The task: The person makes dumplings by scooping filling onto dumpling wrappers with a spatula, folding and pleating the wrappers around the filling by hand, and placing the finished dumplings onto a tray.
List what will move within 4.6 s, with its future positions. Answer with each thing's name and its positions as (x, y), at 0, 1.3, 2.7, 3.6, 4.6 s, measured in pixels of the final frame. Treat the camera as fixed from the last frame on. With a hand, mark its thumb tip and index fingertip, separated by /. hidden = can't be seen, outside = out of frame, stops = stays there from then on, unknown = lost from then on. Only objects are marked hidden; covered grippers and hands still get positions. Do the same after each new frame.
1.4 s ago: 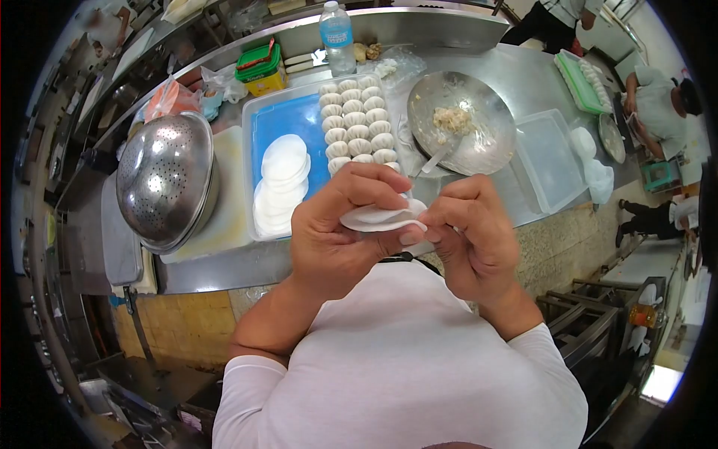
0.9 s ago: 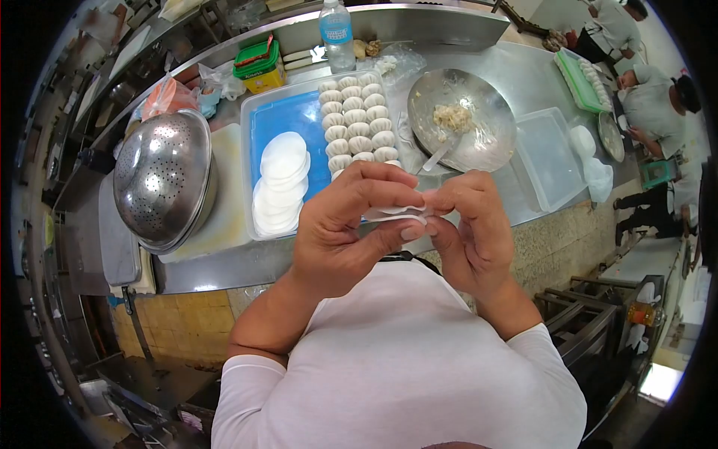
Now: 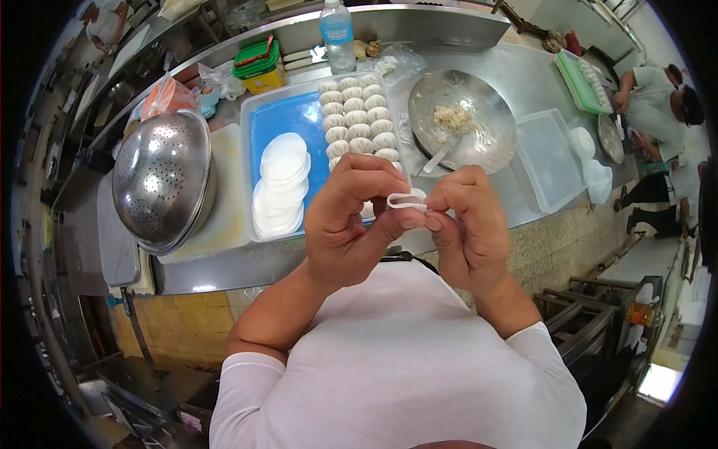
white pleated dumpling: (408, 202) (442, 184) (338, 182) (309, 187) (347, 194)
left hand: (417, 221)/(408, 190) (444, 187)/(433, 175) (326, 188)/(332, 164) (313, 197)/(306, 173) (346, 203)/(337, 180)
right hand: (422, 216)/(422, 203) (448, 188)/(451, 171) (348, 164)/(348, 184) (339, 187)/(327, 134) (357, 148)/(362, 117)

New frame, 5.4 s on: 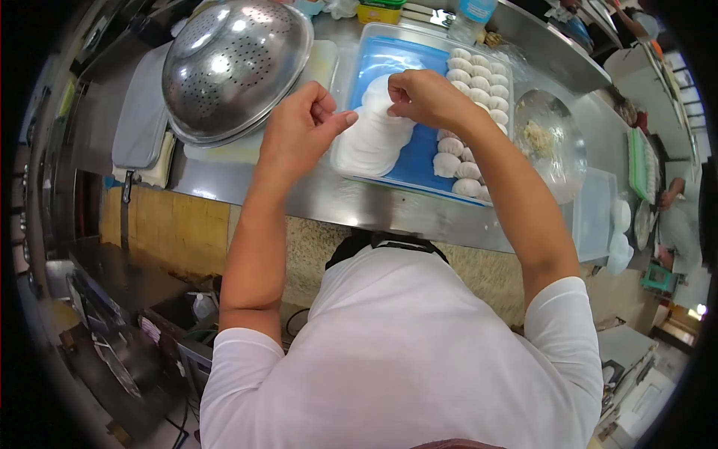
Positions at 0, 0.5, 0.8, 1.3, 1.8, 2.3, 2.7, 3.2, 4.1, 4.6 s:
white dumpling wrapper / dumpling: (380, 94) (375, 97) (388, 97) (511, 104) (566, 215) (562, 234) (565, 228) (569, 221) (571, 220) (575, 217)
flat metal spatula: hidden hidden hidden hidden (553, 167) (533, 141) (538, 171) (534, 162) (538, 175) (547, 207)
left hand: (353, 119)/(330, 117) (336, 125)/(323, 125) (346, 116)/(334, 115) (495, 92)/(489, 62) (563, 190)/(564, 172) (538, 150)/(542, 143) (538, 172)/(543, 167) (533, 171)/(538, 167) (542, 169)/(546, 171) (541, 215)/(555, 209)
right hand: (395, 111)/(404, 100) (389, 113)/(393, 106) (398, 91)/(404, 87) (529, 85)/(524, 74) (576, 208)/(562, 194) (570, 227)/(561, 220) unknown

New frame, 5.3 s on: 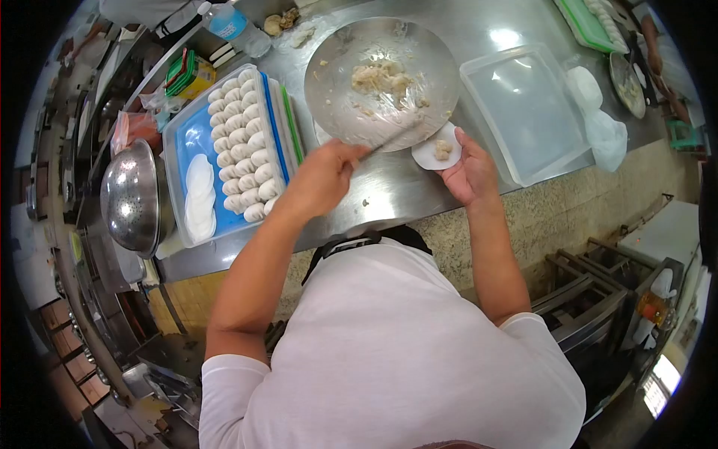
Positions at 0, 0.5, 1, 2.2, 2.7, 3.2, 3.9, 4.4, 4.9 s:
flat metal spatula: (388, 141) (384, 146) (411, 156) (393, 129) (382, 118) (400, 149) (419, 166) (411, 161) (381, 154)
left hand: (352, 168)/(372, 155) (350, 161)/(363, 150) (371, 181)/(392, 165) (363, 144)/(373, 136) (353, 134)/(367, 120) (370, 176)/(382, 163) (365, 181)/(396, 168) (352, 188)/(385, 169) (339, 178)/(364, 163)

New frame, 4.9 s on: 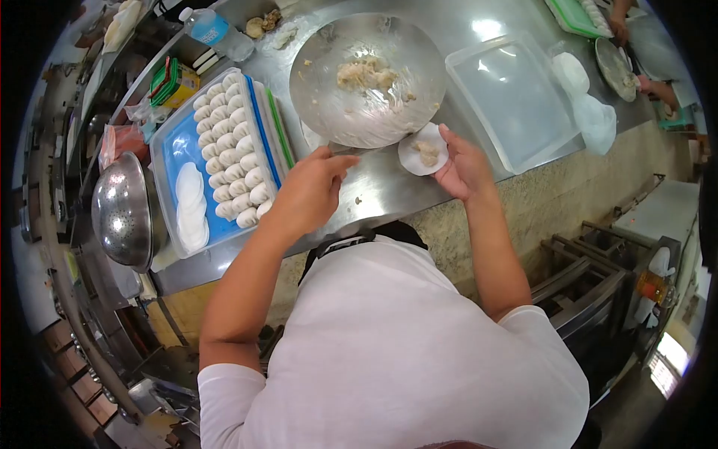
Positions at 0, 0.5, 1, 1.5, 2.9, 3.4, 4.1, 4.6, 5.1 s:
white dumpling wrapper / dumpling: (423, 150) (424, 146) (426, 148) (420, 151) (176, 288) (162, 293) (160, 289) (160, 281) (165, 277)
flat metal spatula: (371, 150) (385, 151) (382, 161) (391, 167) (293, 122) stops
left hand: (331, 177)/(355, 160) (345, 181)/(369, 160) (334, 194)/(362, 171) (334, 199)/(370, 174) (204, 307)/(174, 271) (184, 310)/(160, 283) (182, 312)/(162, 287) (170, 297)/(154, 275) (181, 294)/(162, 271)
right hand: (444, 127)/(420, 127) (447, 124)/(424, 122) (453, 127)/(428, 125) (446, 128)/(421, 127) (193, 301)/(171, 252) (174, 298)/(162, 290) (183, 292)/(160, 293) (187, 284)/(163, 281) (180, 282)/(164, 279)

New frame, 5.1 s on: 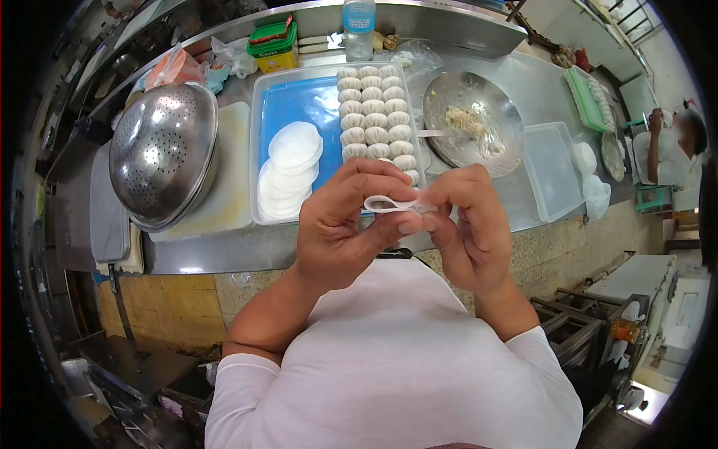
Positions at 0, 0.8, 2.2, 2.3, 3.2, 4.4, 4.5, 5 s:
white dumpling wrapper / dumpling: (397, 205) (399, 203) (420, 202) (411, 202) (348, 194) (336, 197) (342, 198) (358, 199)
left hand: (417, 232)/(405, 194) (406, 224)/(395, 199) (414, 186)/(432, 188) (397, 183)/(415, 181) (345, 209)/(347, 175) (338, 209)/(332, 190) (342, 209)/(338, 191) (344, 197)/(347, 175)
right hand: (429, 214)/(427, 201) (412, 212)/(413, 204) (441, 201)/(441, 183) (431, 207)/(428, 184) (356, 184)/(364, 201) (363, 184)/(350, 131) (362, 185)/(350, 133) (412, 152)/(409, 134)

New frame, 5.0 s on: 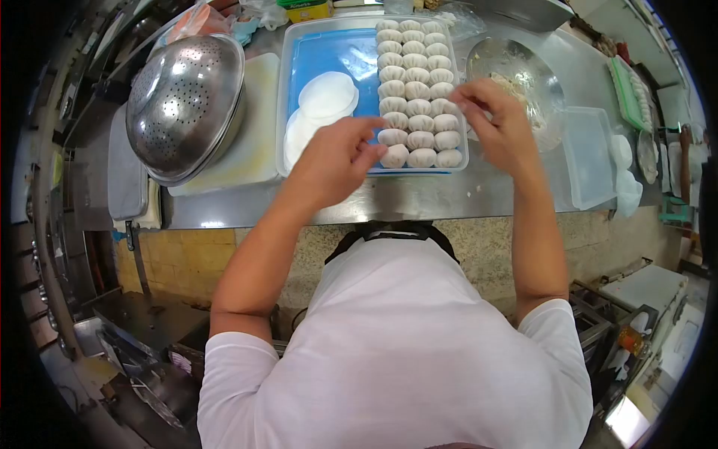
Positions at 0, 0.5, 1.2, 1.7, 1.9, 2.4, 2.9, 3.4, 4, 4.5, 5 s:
round white dumpling wrapper: (328, 94) (328, 94) (313, 97) (314, 96) (315, 96) (352, 46) (518, 127) (542, 169) (552, 177) (547, 168) (548, 162)
flat metal spatula: (482, 98) (482, 98) (482, 98) (482, 98) (482, 98) (482, 98) (482, 98) (482, 98) (514, 93) (529, 127) (518, 116)
left hand: (380, 152)/(384, 129) (364, 143)/(365, 115) (270, 125)/(270, 113) (259, 122)/(263, 111) (262, 121)/(265, 110) (283, 87)/(273, 64) (542, 118)/(524, 103) (565, 160)/(559, 148) (497, 100)/(500, 93) (510, 129)/(518, 124) (504, 121)/(510, 114)
right hand: (458, 110)/(456, 91) (454, 156)/(458, 149) (324, 103)/(327, 95) (325, 113)/(328, 106) (323, 105)/(322, 102) (355, 21)/(338, 22) (539, 115)/(531, 104) (573, 166)/(552, 147) (576, 172)/(562, 164) (572, 162)/(558, 154) (572, 155)/(558, 147)

